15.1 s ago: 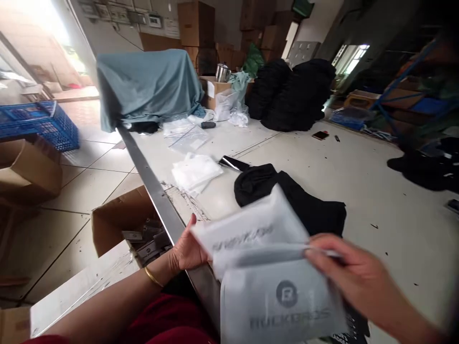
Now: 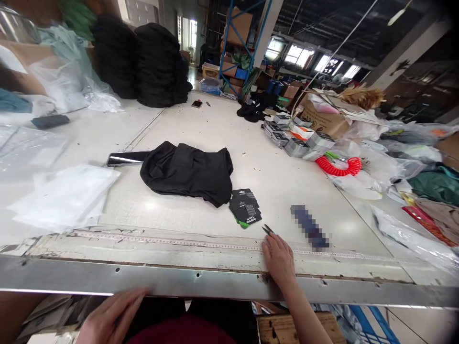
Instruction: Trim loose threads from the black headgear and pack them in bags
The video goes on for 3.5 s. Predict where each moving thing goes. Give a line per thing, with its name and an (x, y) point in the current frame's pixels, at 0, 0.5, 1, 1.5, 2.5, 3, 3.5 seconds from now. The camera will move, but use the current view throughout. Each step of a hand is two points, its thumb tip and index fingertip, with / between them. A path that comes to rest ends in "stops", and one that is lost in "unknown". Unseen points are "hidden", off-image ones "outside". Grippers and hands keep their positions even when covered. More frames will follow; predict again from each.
black balaclava headgear: (190, 173) (194, 175) (186, 201) (180, 241) (177, 239) (183, 241) (188, 239)
right hand: (268, 243)/(269, 237) (224, 204)/(224, 197) (232, 225)/(228, 219) (223, 218)/(224, 212) (162, 266)/(155, 248) (126, 284)/(122, 260) (196, 248)/(194, 248)

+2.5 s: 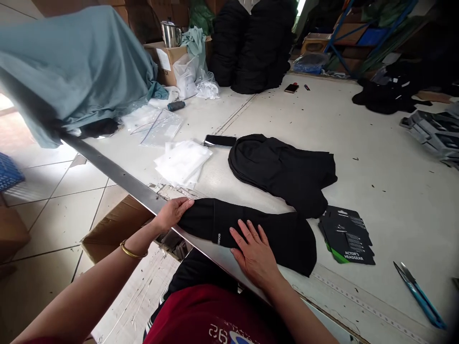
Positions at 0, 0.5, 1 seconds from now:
black balaclava headgear: (247, 229) (254, 234) (259, 235)
left hand: (194, 200)/(192, 211) (233, 209)/(235, 211) (236, 239)/(237, 229)
right hand: (233, 247)/(229, 228) (206, 245)/(205, 225) (272, 251)/(267, 248)

